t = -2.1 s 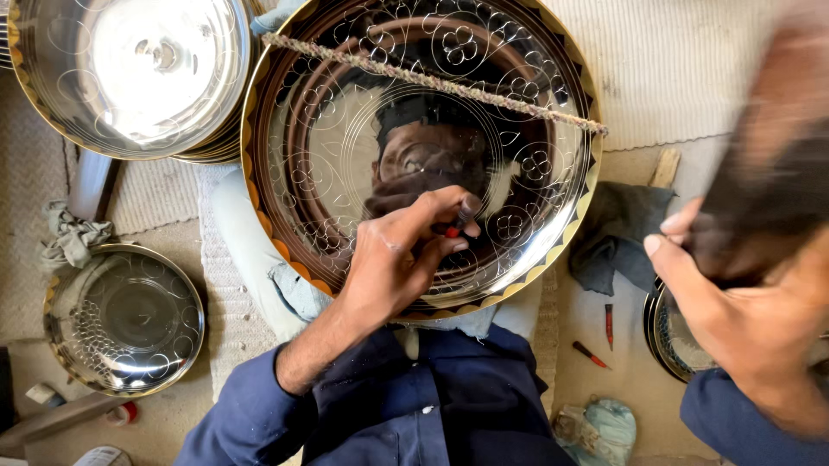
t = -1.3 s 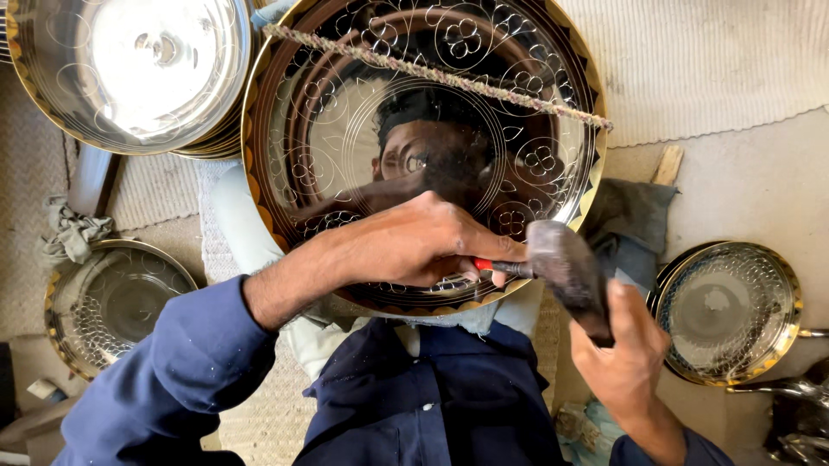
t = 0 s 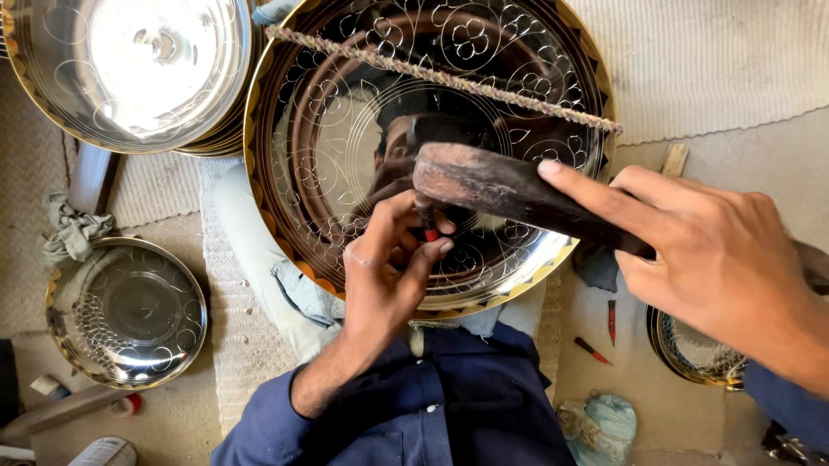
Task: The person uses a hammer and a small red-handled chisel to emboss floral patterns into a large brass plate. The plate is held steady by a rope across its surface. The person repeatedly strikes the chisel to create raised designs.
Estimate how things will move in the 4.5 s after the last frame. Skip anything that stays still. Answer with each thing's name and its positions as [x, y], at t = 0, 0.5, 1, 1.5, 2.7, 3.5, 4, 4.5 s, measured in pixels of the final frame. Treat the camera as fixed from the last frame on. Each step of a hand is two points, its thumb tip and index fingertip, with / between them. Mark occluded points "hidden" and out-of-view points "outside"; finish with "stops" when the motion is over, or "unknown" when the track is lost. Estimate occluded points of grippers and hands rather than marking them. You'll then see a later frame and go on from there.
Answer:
dark wooden mallet: [557, 205] [562, 207] [617, 260] [649, 377] [638, 273] [577, 232] [617, 252] [575, 324]
small red-handled chisel: [429, 225] [453, 230] [491, 256] [501, 306] [492, 259] [463, 237] [490, 257] [497, 298]
left hand: [442, 243]/[429, 193] [453, 241]/[462, 203] [467, 268]/[518, 233] [473, 303]/[533, 309] [477, 275]/[525, 236] [454, 256]/[468, 204] [471, 276]/[514, 231] [469, 300]/[534, 292]
right hand: [645, 248]/[574, 178] [626, 256]/[599, 180] [604, 304]/[647, 233] [588, 336]/[622, 322] [599, 324]/[641, 266] [620, 274]/[640, 199] [604, 310]/[640, 235] [578, 352]/[622, 314]

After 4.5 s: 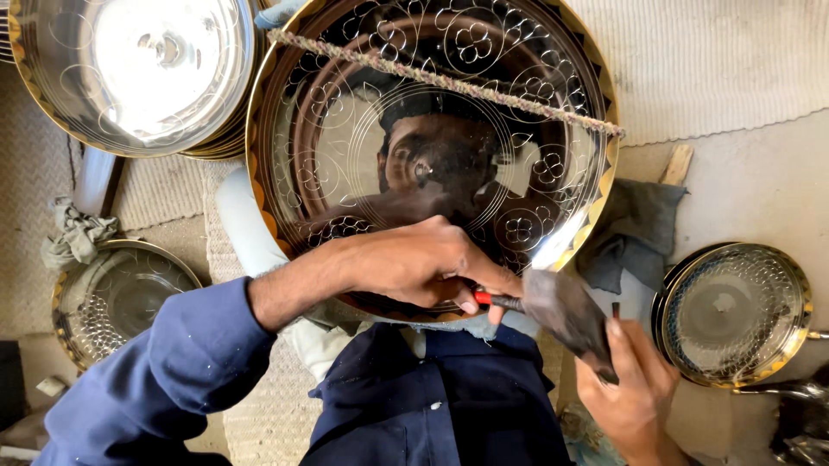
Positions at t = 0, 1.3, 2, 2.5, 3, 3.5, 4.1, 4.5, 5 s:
dark wooden mallet: [576, 326] [538, 209] [591, 314] [654, 321] [567, 253] [555, 230] [680, 215] [632, 266] [579, 335]
small red-handled chisel: [496, 300] [422, 245] [496, 288] [496, 288] [451, 252] [424, 250] [464, 247] [494, 273] [499, 306]
left hand: [469, 302]/[533, 294] [435, 261]/[416, 226] [461, 293]/[526, 275] [463, 294]/[530, 273] [439, 268]/[456, 219] [438, 268]/[422, 226] [459, 275]/[468, 225] [461, 289]/[514, 254] [477, 319]/[537, 297]
right hand: [579, 354]/[624, 316] [637, 255]/[546, 176] [585, 349]/[631, 307] [593, 349]/[625, 317] [624, 289]/[619, 213] [640, 274]/[561, 194] [633, 288]/[663, 249] [602, 332]/[638, 258] [575, 360]/[622, 332]

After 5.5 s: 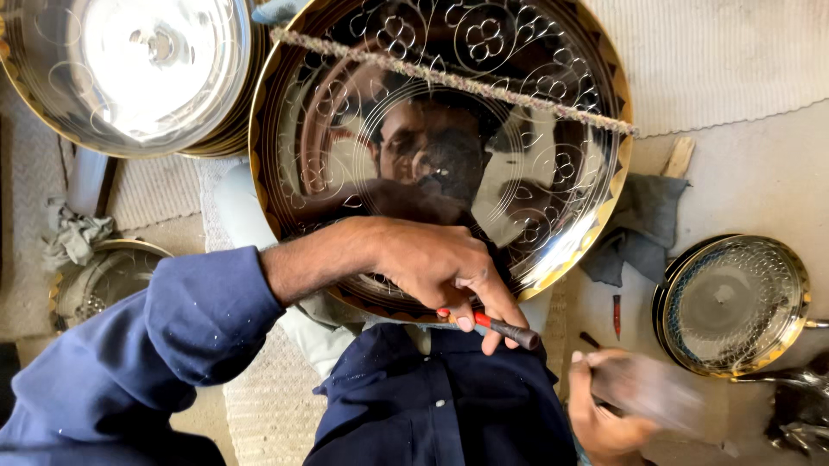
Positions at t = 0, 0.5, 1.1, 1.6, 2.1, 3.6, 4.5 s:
dark wooden mallet: [641, 388] [645, 361] [597, 309] [723, 284] [577, 229] [578, 247] [581, 276]
small red-handled chisel: [496, 326] [494, 314] [474, 252] [483, 270] [454, 239] [468, 247] [489, 269]
left hand: [465, 335]/[530, 338] [467, 317]/[529, 315] [457, 281]/[487, 234] [460, 286]/[507, 249] [446, 270]/[460, 218] [460, 274]/[479, 219] [469, 290]/[512, 244]
right hand: [579, 357]/[643, 369] [582, 362]/[671, 360] [584, 342]/[632, 302] [623, 326]/[710, 268] [627, 289]/[601, 198] [633, 304]/[595, 216] [612, 321]/[627, 245]

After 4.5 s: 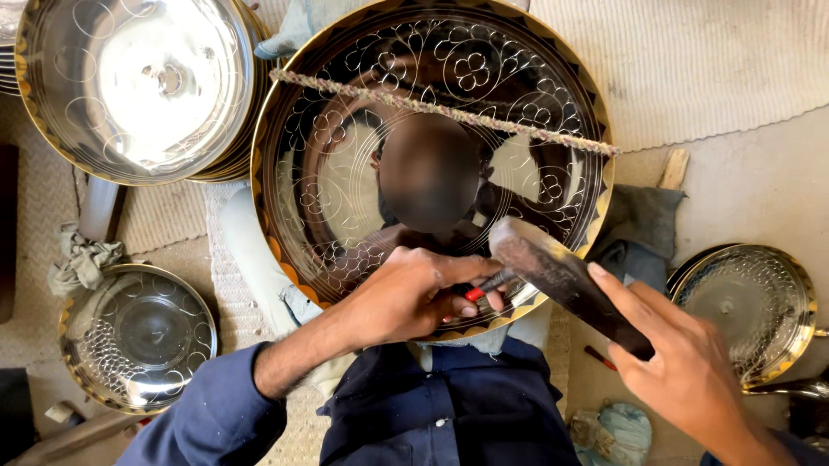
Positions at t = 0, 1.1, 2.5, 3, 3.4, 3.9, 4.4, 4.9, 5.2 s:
dark wooden mallet: [576, 290] [662, 262] [623, 226] [703, 279] [658, 311] [641, 306] [608, 257] [613, 176] [554, 189]
small red-handled chisel: [486, 287] [482, 221] [497, 225] [532, 257] [534, 276] [516, 223] [510, 244] [463, 220] [444, 230]
left hand: [467, 308]/[506, 262] [486, 233]/[486, 189] [488, 241]/[504, 185] [500, 265]/[562, 237] [507, 279]/[577, 267] [508, 240]/[539, 198] [491, 253]/[542, 223] [461, 238]/[463, 197] [456, 242]/[440, 212]
right hand: [609, 334]/[619, 260] [585, 309]/[625, 285] [678, 285]/[673, 197] [629, 315]/[698, 277] [600, 331]/[678, 307] [589, 323]/[665, 299] [629, 295]/[666, 253] [642, 244]/[655, 157] [647, 239]/[563, 172]

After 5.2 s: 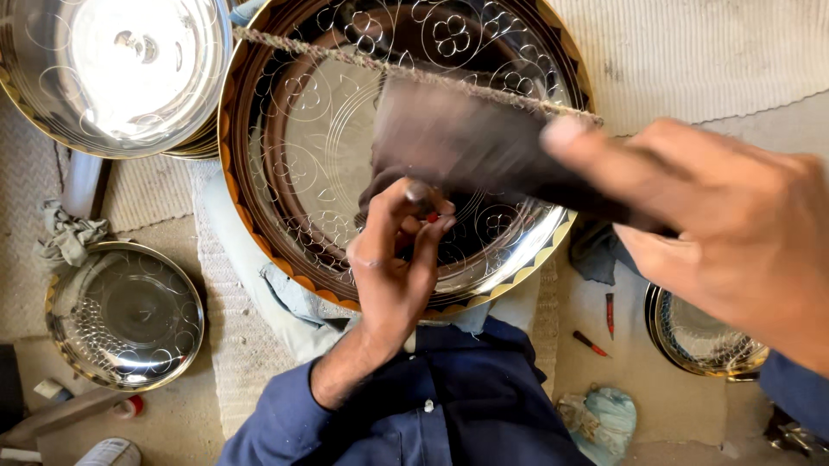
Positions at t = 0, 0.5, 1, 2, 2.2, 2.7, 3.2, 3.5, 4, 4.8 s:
dark wooden mallet: [538, 162] [551, 185] [587, 208] [617, 309] [604, 278] [590, 231] [588, 157] [595, 99] [536, 199] [578, 232]
small red-handled chisel: [425, 208] [444, 216] [457, 219] [510, 278] [483, 209] [486, 228] [452, 208] [422, 215] [423, 231] [469, 237]
left hand: [439, 221]/[420, 188] [454, 224]/[443, 200] [453, 230]/[466, 186] [473, 273]/[543, 274] [472, 227]/[498, 187] [453, 240]/[502, 199] [444, 226]/[451, 179] [435, 223]/[422, 193] [437, 226]/[410, 224] [449, 247]/[486, 208]
right hand: [633, 215]/[545, 141] [639, 237]/[576, 147] [649, 262]/[642, 193] [581, 320]/[645, 300] [591, 309]/[645, 275] [628, 280]/[655, 218] [628, 228]/[590, 144] [642, 195]/[657, 71] [634, 218]/[534, 162] [625, 269]/[638, 184]

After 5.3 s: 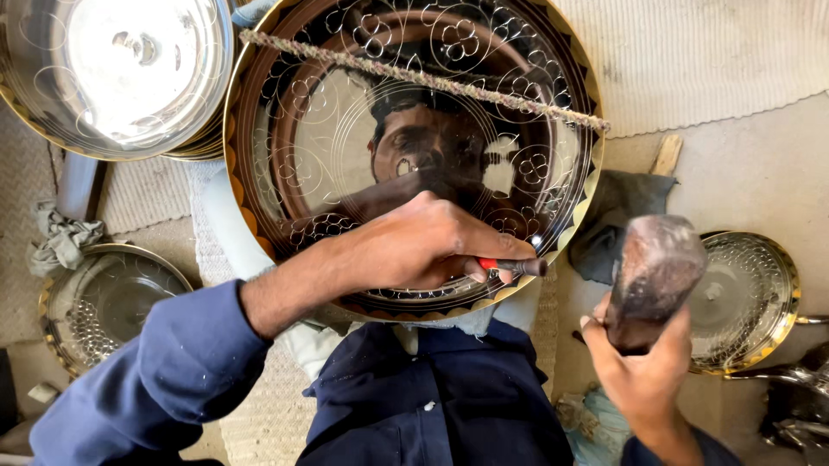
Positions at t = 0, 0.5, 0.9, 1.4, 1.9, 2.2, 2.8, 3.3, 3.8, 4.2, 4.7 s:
dark wooden mallet: [652, 287] [576, 305] [607, 264] [614, 188] [571, 138] [543, 141] [518, 192] [563, 191] [595, 269] [574, 310] [597, 322]
small red-handled chisel: [505, 265] [497, 282] [463, 224] [459, 230] [412, 237] [412, 241] [420, 238] [456, 234] [484, 262] [496, 284] [502, 291]
left hand: [480, 273]/[536, 251] [465, 280]/[532, 281] [458, 243]/[475, 194] [442, 242]/[465, 198] [428, 248]/[408, 218] [422, 250]/[406, 224] [433, 249]/[412, 224] [449, 253]/[459, 212] [462, 278]/[504, 239] [475, 286]/[532, 279] [468, 286]/[535, 280]
right hand: [589, 319]/[639, 266] [598, 331]/[624, 316] [609, 296]/[652, 257] [608, 266]/[611, 178] [622, 236]/[628, 117] [626, 213]/[575, 144] [630, 228]/[520, 166] [621, 254]/[595, 158] [611, 316]/[630, 248] [580, 346]/[615, 303] [593, 345]/[641, 321]

